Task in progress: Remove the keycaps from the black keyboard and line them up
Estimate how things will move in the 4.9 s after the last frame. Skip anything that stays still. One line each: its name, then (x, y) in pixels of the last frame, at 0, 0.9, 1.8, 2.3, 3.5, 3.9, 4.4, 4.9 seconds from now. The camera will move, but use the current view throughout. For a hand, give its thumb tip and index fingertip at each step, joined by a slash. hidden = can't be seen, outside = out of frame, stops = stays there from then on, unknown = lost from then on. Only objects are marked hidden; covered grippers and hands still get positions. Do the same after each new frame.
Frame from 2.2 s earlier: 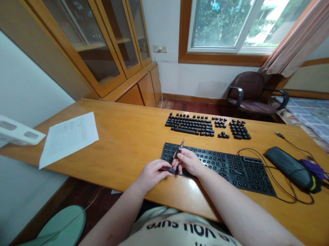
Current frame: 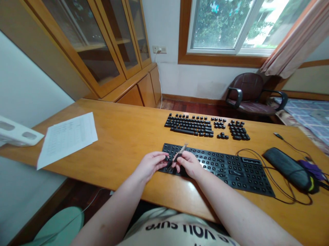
keycap puller: (179, 154) (180, 151) (180, 150) (172, 156) (165, 162) (169, 157) (177, 151) (175, 153)
black keycap: (167, 159) (165, 129) (168, 128) (168, 129) hidden hidden hidden hidden
black keycap: hidden (161, 167) (161, 167) hidden hidden (161, 166) (166, 162) (166, 165)
left hand: (166, 156)/(166, 154) (163, 129)/(167, 129) (165, 129)/(169, 128) (163, 172)/(165, 159) (163, 171)/(165, 165) (163, 169)/(164, 162) (168, 166)/(166, 160) (171, 169)/(169, 161)
right hand: (178, 158)/(175, 160) (180, 153)/(176, 155) (179, 153)/(176, 155) (170, 159)/(169, 162) (165, 164)/(162, 166) (168, 159)/(164, 161) (175, 153)/(171, 154) (173, 155)/(169, 158)

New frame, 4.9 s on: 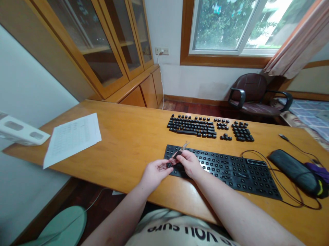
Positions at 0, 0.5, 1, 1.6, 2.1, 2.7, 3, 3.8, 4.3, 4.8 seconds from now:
keycap puller: (178, 154) (179, 154) (180, 151) (181, 151) (181, 155) (181, 152) (180, 154) (187, 149) stops
black keycap: (169, 165) (170, 164) (171, 163) (172, 165) (173, 167) (170, 163) (171, 157) (165, 127) stops
left hand: (174, 169)/(172, 162) (173, 168)/(172, 161) (172, 165)/(171, 161) (172, 159)/(172, 162) (174, 161)/(173, 164) (171, 159)/(170, 161) (171, 154)/(172, 154) (164, 129)/(166, 127) (165, 130)/(166, 128) (164, 127)/(163, 124)
right hand: (177, 156)/(173, 159) (177, 156)/(173, 158) (179, 154)/(175, 157) (179, 155)/(176, 158) (180, 157)/(177, 161) (181, 156)/(177, 159) (180, 157)/(175, 160) (187, 150)/(183, 152) (187, 150)/(182, 152) (184, 151)/(179, 152)

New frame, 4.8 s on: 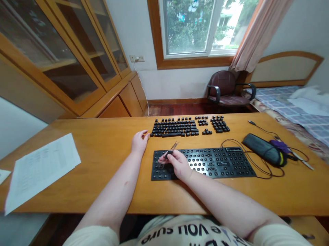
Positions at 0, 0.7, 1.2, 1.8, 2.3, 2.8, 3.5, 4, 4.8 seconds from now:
keycap puller: (169, 153) (276, 135) (254, 122) (241, 124) stops
dark gray and yellow cleaning cloth: (264, 150) (264, 150) (264, 150) (264, 150) (258, 141) (277, 127) (203, 155) (162, 158) (233, 159)
left hand: (149, 134)/(148, 132) (146, 135)/(146, 136) (147, 135)/(147, 137) (147, 136)/(147, 138) (148, 136)/(148, 138) (148, 135)/(148, 138) (152, 155)/(155, 157) (154, 159)/(156, 158) (155, 162)/(158, 162)
right hand: (169, 155)/(165, 156) (273, 141)/(273, 137) (253, 130)/(252, 128) (239, 127)/(240, 127) (247, 144)/(248, 140) (249, 136)/(247, 131) (206, 156)/(202, 151) (165, 161)/(162, 159) (239, 161)/(233, 158)

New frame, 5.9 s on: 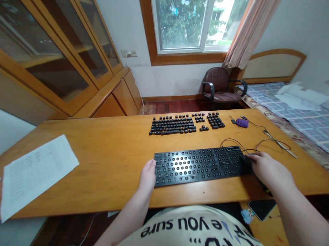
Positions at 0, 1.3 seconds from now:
dark gray and yellow cleaning cloth: (248, 164) (235, 160)

